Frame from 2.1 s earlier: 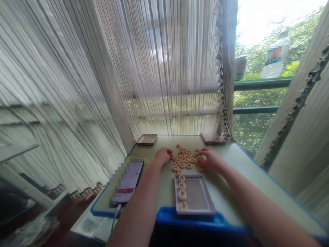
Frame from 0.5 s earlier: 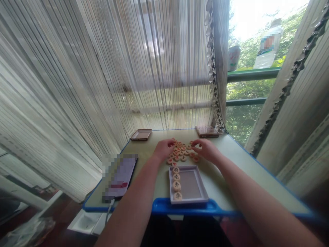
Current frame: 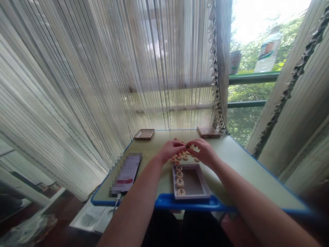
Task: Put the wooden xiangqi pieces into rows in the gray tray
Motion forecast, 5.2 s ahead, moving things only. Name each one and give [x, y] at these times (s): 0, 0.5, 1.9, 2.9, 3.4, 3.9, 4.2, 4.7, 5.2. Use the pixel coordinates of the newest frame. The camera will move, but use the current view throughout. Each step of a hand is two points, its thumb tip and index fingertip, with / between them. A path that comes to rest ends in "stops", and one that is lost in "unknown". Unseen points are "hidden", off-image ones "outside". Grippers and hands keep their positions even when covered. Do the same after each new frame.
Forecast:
round wooden xiangqi piece: [187, 147] [186, 146] [187, 164] [182, 189] [186, 171] [188, 159] [190, 154] [187, 168] [186, 170]
left hand: [187, 147]/[187, 147] [186, 147]/[186, 146] [177, 152]/[178, 149] [177, 197]/[182, 194] [172, 166]/[175, 161] [181, 144]/[183, 142] [183, 146]/[184, 145] [181, 151]/[183, 149] [182, 152]/[183, 150]
right hand: [187, 149]/[187, 146] [187, 150]/[187, 147] [190, 168]/[190, 164] [184, 198]/[181, 192] [200, 163]/[196, 160] [189, 153]/[189, 151] [190, 153]/[189, 152] [188, 169]/[188, 168] [187, 171]/[186, 171]

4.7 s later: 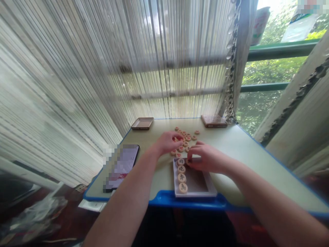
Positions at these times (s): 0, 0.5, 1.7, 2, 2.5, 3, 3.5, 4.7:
left hand: [183, 143]/[184, 140] [183, 145]/[184, 142] [183, 144]/[184, 142] [184, 145]/[185, 143] [176, 140]/[179, 140] [175, 140]/[180, 140] [170, 140]/[175, 136] [172, 138]/[173, 137]
right hand: [190, 163]/[190, 162] [189, 166]/[187, 166] [190, 164]/[188, 165] [190, 166]/[186, 166] [195, 146]/[192, 145] [196, 141]/[193, 137] stops

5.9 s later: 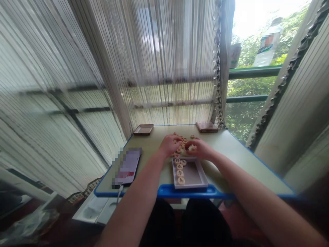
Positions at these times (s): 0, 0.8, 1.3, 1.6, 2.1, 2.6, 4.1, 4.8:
round wooden xiangqi piece: [187, 149] [183, 159] [187, 148] [185, 148] [186, 147] [184, 151] [184, 161] [184, 161]
left hand: [181, 142]/[182, 141] [180, 144]/[181, 144] [187, 147]/[187, 148] [188, 147]/[188, 150] [186, 148]/[186, 149] [185, 149]/[185, 152] [174, 144]/[176, 141] [176, 141]/[180, 140]
right hand: [187, 152]/[185, 150] [184, 165]/[182, 161] [185, 151]/[187, 147] [186, 152]/[187, 146] [185, 150]/[188, 146] [186, 153]/[185, 149] [186, 146]/[187, 149] [186, 145]/[187, 148]

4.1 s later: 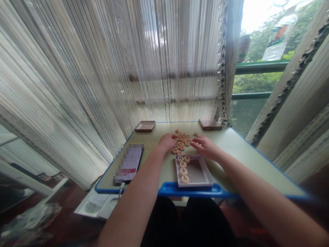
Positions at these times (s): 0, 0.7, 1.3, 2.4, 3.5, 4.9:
round wooden xiangqi piece: hidden hidden hidden [194, 135] [195, 169] [195, 170]
left hand: [176, 141]/[178, 139] [179, 139]/[182, 137] [179, 137]/[178, 136] [192, 134]/[191, 132] [173, 137]/[177, 143] [179, 146]/[178, 152]
right hand: [190, 144]/[190, 146] [190, 143]/[190, 146] [188, 143]/[189, 146] [192, 138]/[190, 135] [195, 171]/[194, 167] [197, 163]/[197, 164]

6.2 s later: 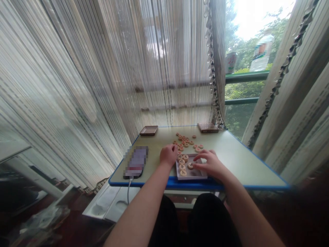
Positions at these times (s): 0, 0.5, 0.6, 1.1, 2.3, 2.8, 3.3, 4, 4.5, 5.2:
left hand: [176, 146]/[176, 151] [177, 145]/[176, 151] [178, 145]/[177, 152] [180, 146]/[177, 152] [180, 147]/[178, 152] [178, 146]/[177, 151] [174, 143]/[173, 144] [180, 139]/[181, 140] [175, 137]/[177, 138] [177, 137]/[178, 139]
right hand: [193, 164]/[192, 161] [191, 164]/[190, 164] [190, 165]/[190, 164] [188, 165]/[188, 163] [189, 164]/[189, 163] [194, 159]/[192, 161] [197, 150]/[194, 148] [186, 146]/[187, 146] [186, 146]/[188, 146] [189, 152]/[188, 149]

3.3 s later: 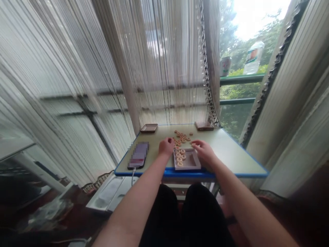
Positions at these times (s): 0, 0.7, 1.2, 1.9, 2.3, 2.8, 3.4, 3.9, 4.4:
round wooden xiangqi piece: hidden [185, 142] [184, 143] [185, 147] [182, 156] stops
left hand: [172, 139]/[172, 141] [178, 136]/[179, 137] [174, 134]/[175, 135] [175, 135]/[176, 136] [175, 136]/[177, 136] [175, 137]/[177, 137] [176, 138]/[177, 138] [175, 137]/[175, 137] [179, 135]/[178, 136]
right hand: [193, 145]/[191, 144] [183, 143]/[184, 143] [184, 142]/[185, 142] [186, 147]/[185, 145] [184, 158]/[183, 154] [184, 158]/[182, 154] [187, 145]/[186, 145] [189, 140]/[188, 140] [187, 141]/[188, 141]

